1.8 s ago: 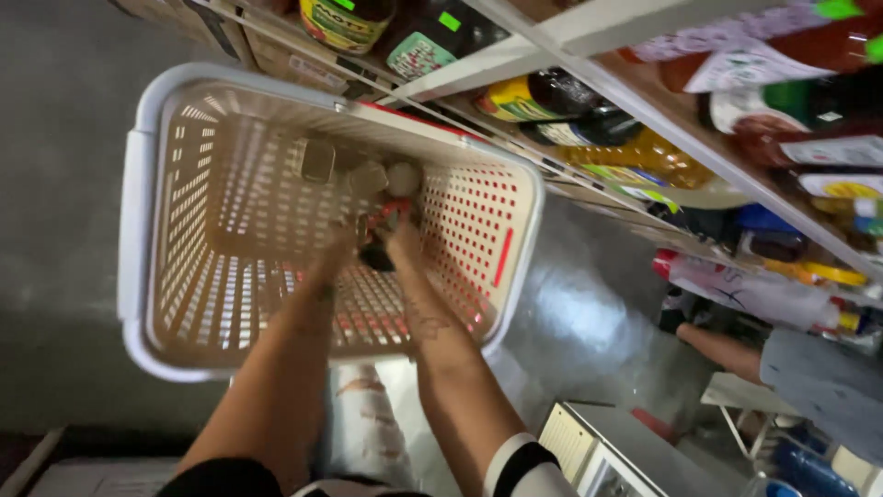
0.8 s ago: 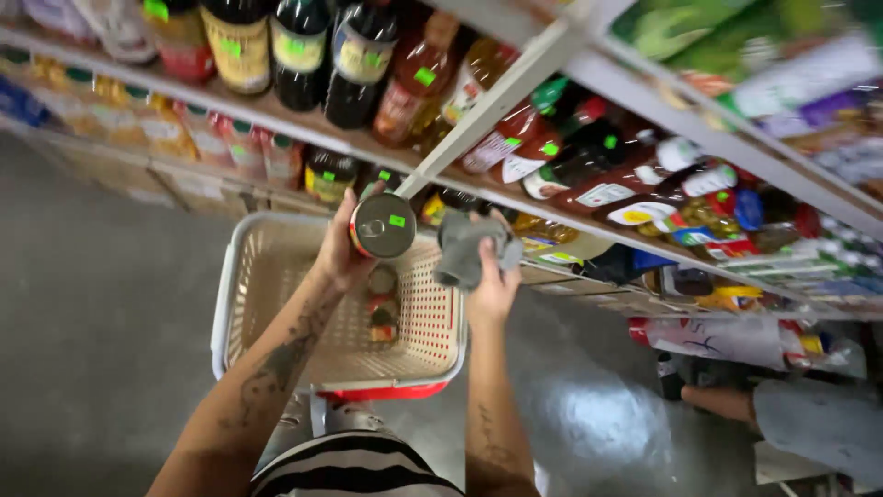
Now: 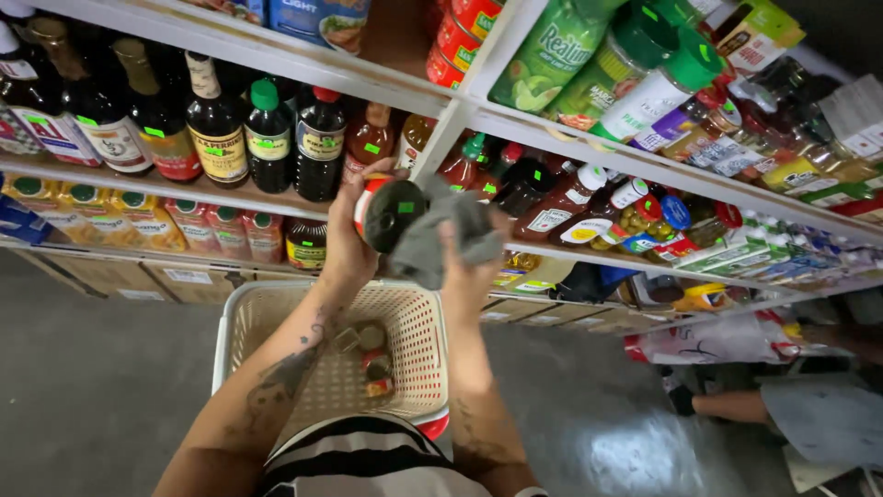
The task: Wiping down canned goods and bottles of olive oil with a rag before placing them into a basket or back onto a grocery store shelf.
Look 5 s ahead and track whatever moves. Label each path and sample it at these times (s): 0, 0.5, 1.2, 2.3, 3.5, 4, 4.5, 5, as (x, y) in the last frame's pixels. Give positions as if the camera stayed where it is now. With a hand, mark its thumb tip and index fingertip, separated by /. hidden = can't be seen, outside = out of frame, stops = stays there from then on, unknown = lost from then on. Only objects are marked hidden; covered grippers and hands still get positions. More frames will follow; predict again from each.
gray rag: (444, 235) (427, 236) (431, 243) (495, 204) (463, 237) (469, 227) (469, 225) (455, 244)
short red pull-tab can: (389, 214) (395, 202) (411, 212) (459, 205) (442, 208) (435, 215) (438, 219) (418, 193)
left hand: (353, 177)/(390, 162) (352, 162)/(396, 145) (365, 181)/(408, 167) (426, 208)/(471, 203) (436, 230)/(434, 189) (431, 227)/(420, 190) (437, 227)/(424, 190) (433, 238)/(386, 145)
right hand: (450, 225)/(479, 211) (414, 258)/(432, 240) (413, 265)/(429, 242) (483, 203)/(484, 188) (494, 209)/(463, 180) (477, 223)/(475, 207) (483, 215)/(479, 201) (451, 232)/(456, 212)

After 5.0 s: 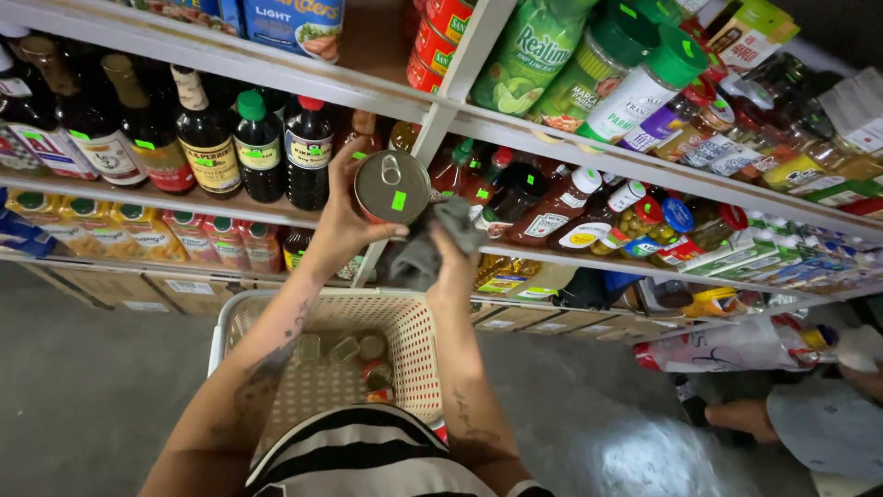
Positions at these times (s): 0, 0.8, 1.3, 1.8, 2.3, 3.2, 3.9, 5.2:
gray rag: (436, 243) (422, 228) (437, 219) (431, 243) (401, 185) (460, 212) (425, 179) (485, 85)
short red pull-tab can: (390, 189) (394, 219) (397, 223) (414, 211) (407, 206) (393, 195) (391, 188) outside
left hand: (408, 235)/(361, 142) (402, 249)/(401, 175) (395, 208)/(422, 212) (413, 221)/(406, 198) (408, 246)/(393, 184) (385, 192)/(379, 172) (415, 225)/(383, 142) outside
right hand: (431, 231)/(437, 211) (412, 232)/(433, 207) (430, 228)/(460, 204) (446, 223)/(427, 210) (402, 192)/(409, 179) (480, 214)/(463, 203) (424, 204)/(446, 175) (482, 67)/outside

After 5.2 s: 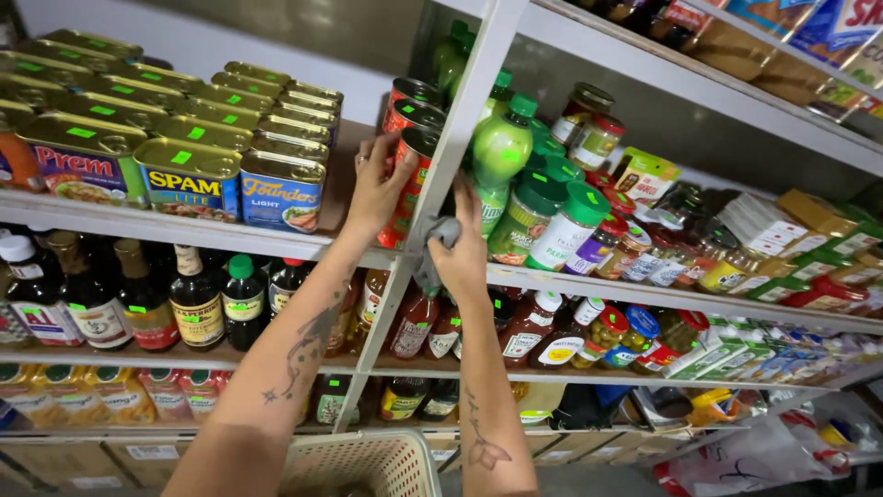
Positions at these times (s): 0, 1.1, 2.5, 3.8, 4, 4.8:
gray rag: (437, 248) (424, 255) outside (331, 327) (326, 326) (314, 300)
short red pull-tab can: (417, 149) (402, 161) hidden (384, 128) stops
short red pull-tab can: outside outside hidden (300, 310) (291, 312) (270, 299)
left hand: (412, 157)/(401, 134) (396, 173)/(378, 151) outside (272, 309)/(305, 289) (276, 304)/(304, 289) (255, 294)/(284, 277)
right hand: (433, 236)/(457, 173) (425, 246)/(436, 204) outside (329, 334)/(370, 299) (316, 323)/(320, 290) (303, 324)/(302, 302)

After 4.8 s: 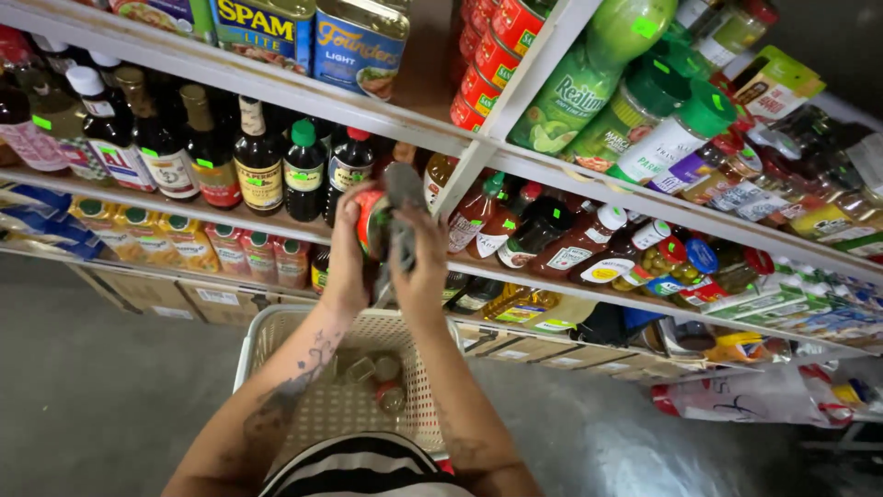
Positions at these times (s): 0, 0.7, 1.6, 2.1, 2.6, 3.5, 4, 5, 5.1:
gray rag: (403, 218) (436, 266) (440, 243) (464, 252) (444, 245) (465, 250) (426, 258) (450, 242) (459, 239)
short red pull-tab can: (374, 224) (418, 237) (422, 246) (429, 257) (420, 268) (404, 237) (406, 235) (432, 236) (437, 237)
left hand: (345, 202)/(371, 186) (368, 218)/(403, 198) (399, 238)/(430, 227) (442, 282)/(414, 217) (438, 301)/(423, 227) (426, 266)/(388, 197) (414, 253)/(389, 198) (399, 247)/(429, 233) (406, 250)/(428, 236)
right hand: (390, 240)/(392, 219) (433, 246)/(457, 215) (442, 232)/(452, 194) (483, 233)/(459, 220) (447, 218)/(442, 214) (466, 257)/(483, 242) (413, 275)/(424, 261) (395, 263)/(427, 233) (428, 250)/(447, 223)

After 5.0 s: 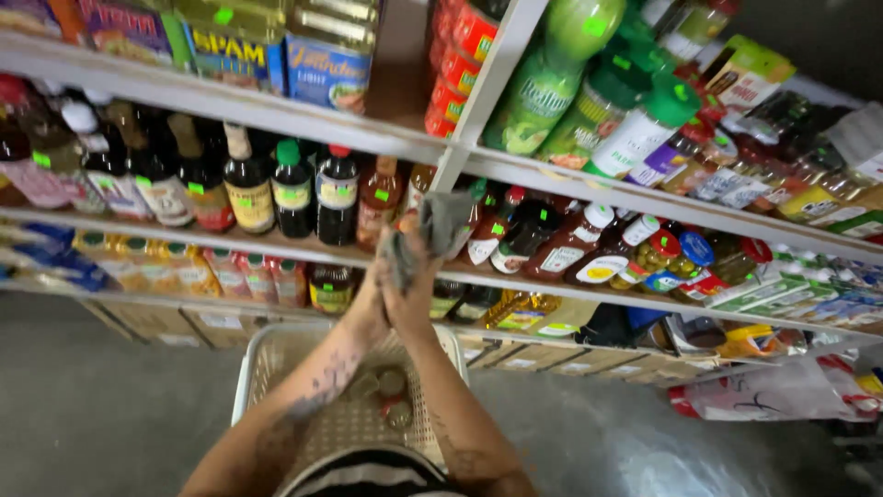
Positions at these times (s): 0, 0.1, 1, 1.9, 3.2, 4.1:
gray rag: (428, 232) (438, 230) (443, 263) (433, 246) (419, 255) (441, 250)
short red pull-tab can: (408, 226) (415, 227) (416, 240) (391, 229) (399, 220) (398, 231)
left hand: (380, 240)/(411, 227) (387, 243)/(411, 232) (426, 260)/(393, 209) (421, 266)/(383, 202) (394, 232)/(389, 207) (410, 269)/(393, 194)
right hand: (375, 255)/(405, 225) (407, 242)/(426, 215) (478, 225)/(455, 203) (444, 220)/(435, 208) (413, 255)/(423, 226) (435, 228)/(454, 213)

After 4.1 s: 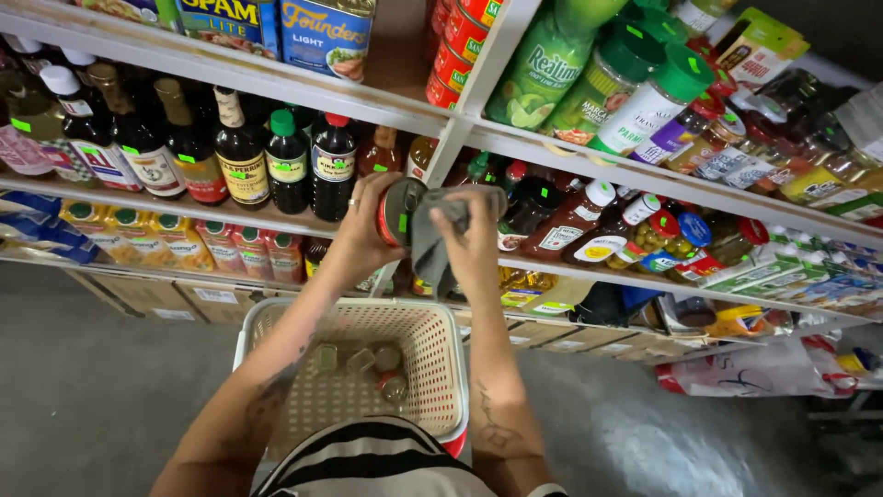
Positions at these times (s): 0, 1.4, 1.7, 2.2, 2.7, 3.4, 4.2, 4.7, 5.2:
gray rag: (444, 232) (424, 206) (423, 249) (427, 268) (418, 223) (435, 237) (436, 204) (447, 210) (445, 230)
short red pull-tab can: (400, 213) (399, 227) (400, 207) (393, 207) (409, 255) (410, 214) (398, 218) (413, 227) (398, 221)
left hand: (412, 252)/(395, 174) (414, 246)/(393, 191) (422, 237)/(380, 184) (421, 245)/(375, 174) (428, 278)/(409, 215) (400, 231)/(429, 226) (397, 222)/(390, 195) (401, 240)/(402, 200) (415, 226)/(403, 200)
right hand: (438, 210)/(458, 195) (396, 214)/(402, 184) (439, 242)/(432, 223) (457, 245)/(441, 224) (429, 192)/(425, 178) (430, 208)/(444, 186) (445, 192)/(443, 171) (472, 207)/(455, 189) (416, 240)/(433, 202)

